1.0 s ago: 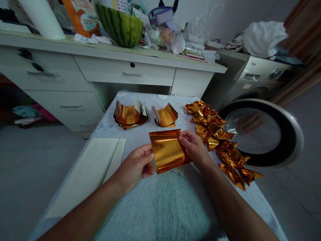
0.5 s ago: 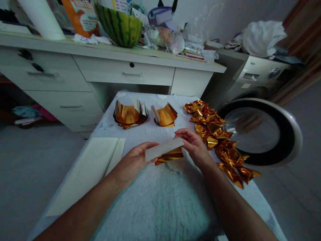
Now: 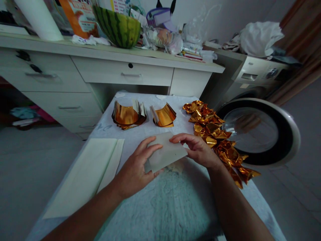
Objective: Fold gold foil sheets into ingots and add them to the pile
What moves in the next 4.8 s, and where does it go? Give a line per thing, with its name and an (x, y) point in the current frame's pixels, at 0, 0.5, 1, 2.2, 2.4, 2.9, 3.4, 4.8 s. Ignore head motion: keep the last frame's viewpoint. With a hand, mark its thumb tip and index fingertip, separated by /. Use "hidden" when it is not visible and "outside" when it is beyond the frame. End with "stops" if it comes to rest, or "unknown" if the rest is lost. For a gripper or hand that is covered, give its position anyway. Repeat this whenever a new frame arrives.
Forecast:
gold foil sheet with white back: (165, 152) (165, 156) (165, 154) (170, 156) stops
left hand: (161, 167)/(163, 147) (154, 173)/(161, 173) (156, 166)/(156, 151) (156, 161)/(162, 159) (159, 162)/(163, 160) (160, 166)/(163, 157) (161, 166)/(162, 155) (160, 167)/(162, 154)
right hand: (178, 151)/(174, 143) (180, 170)/(174, 160) (178, 158)/(179, 160) (179, 152)/(179, 155) (179, 151)/(179, 154) stops

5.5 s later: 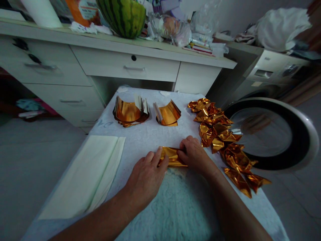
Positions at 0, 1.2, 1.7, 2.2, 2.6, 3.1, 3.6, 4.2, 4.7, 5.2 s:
left hand: (161, 167)/(166, 157) (171, 174)/(168, 158) (170, 176)/(167, 158) (162, 162)/(163, 164) (159, 161)/(164, 161) (163, 162)/(167, 164) (159, 165)/(165, 161) (158, 164)/(170, 156) (159, 165)/(170, 157) (159, 165)/(169, 159)
right hand: (181, 151)/(181, 151) (181, 145)/(176, 144) (173, 152)/(170, 155) (173, 156)/(169, 154) (174, 158)/(170, 153) (174, 157)/(170, 153) (167, 162)/(170, 153) (180, 160)/(182, 138) (187, 159)/(186, 134) (193, 155)/(188, 149)

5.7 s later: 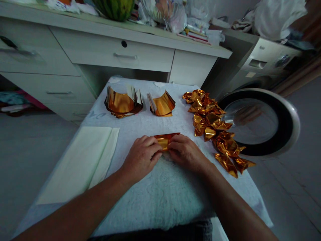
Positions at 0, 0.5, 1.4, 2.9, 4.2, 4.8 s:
left hand: (160, 153)/(161, 153) (158, 151)/(158, 155) (153, 149)/(152, 152) (146, 149)/(146, 153) (146, 149)/(148, 145) (153, 152)/(157, 151)
right hand: (169, 150)/(168, 154) (170, 151)/(171, 153) (172, 146)/(171, 148) (171, 143)/(174, 147) stops

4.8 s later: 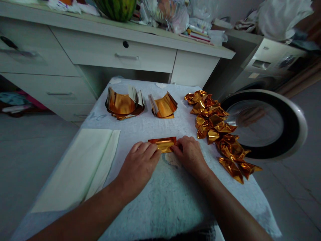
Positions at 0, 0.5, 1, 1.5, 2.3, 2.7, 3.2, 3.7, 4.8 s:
left hand: (154, 155)/(159, 155) (152, 159)/(164, 151) (154, 160)/(164, 153) (150, 162)/(159, 156) (146, 166)/(155, 157) (145, 165)/(155, 157) (152, 159)/(154, 160) (154, 153)/(155, 156) (152, 148)/(153, 138)
right hand: (173, 146)/(177, 150) (174, 145)/(177, 150) (184, 140)/(184, 141) (169, 147)/(164, 147) (167, 147)/(170, 140) (179, 146)/(180, 137) (174, 151)/(172, 149) (172, 146)/(172, 135) (174, 145)/(174, 144)

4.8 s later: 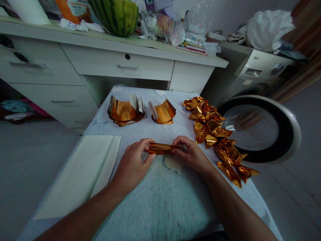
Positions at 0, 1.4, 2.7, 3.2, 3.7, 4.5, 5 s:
gold foil sheet with white back: (161, 149) (158, 148) (157, 153) (157, 160) (165, 157) (160, 155) (160, 152)
left hand: (152, 154)/(153, 144) (163, 160)/(166, 149) (148, 149)/(144, 138) (146, 156)/(152, 152) (158, 165)/(165, 158) (158, 165)/(161, 164) (153, 154)/(155, 158)
right hand: (173, 150)/(173, 149) (167, 150)/(167, 148) (170, 148)/(172, 140) (169, 154)/(166, 154) (178, 156)/(168, 152) (170, 157)/(169, 162) (167, 152)/(169, 154)

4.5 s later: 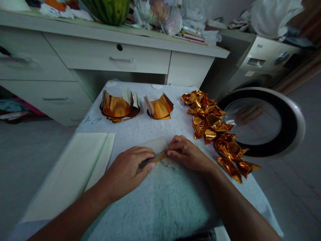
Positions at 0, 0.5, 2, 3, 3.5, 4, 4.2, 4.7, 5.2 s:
left hand: (154, 162)/(157, 161) (149, 151)/(151, 154) (148, 152)/(152, 148) (151, 151)/(152, 148) (154, 151)/(155, 148) (155, 152)/(155, 148) (154, 152)/(155, 149) (154, 154)/(155, 148) (155, 154)/(157, 146)
right hand: (167, 154)/(166, 159) (165, 148)/(167, 150) (165, 149)/(165, 144) (165, 146)/(167, 151) (165, 146)/(167, 150) (165, 145)/(168, 151) (165, 145)/(168, 152) (165, 146)/(167, 148) (167, 144)/(168, 149)

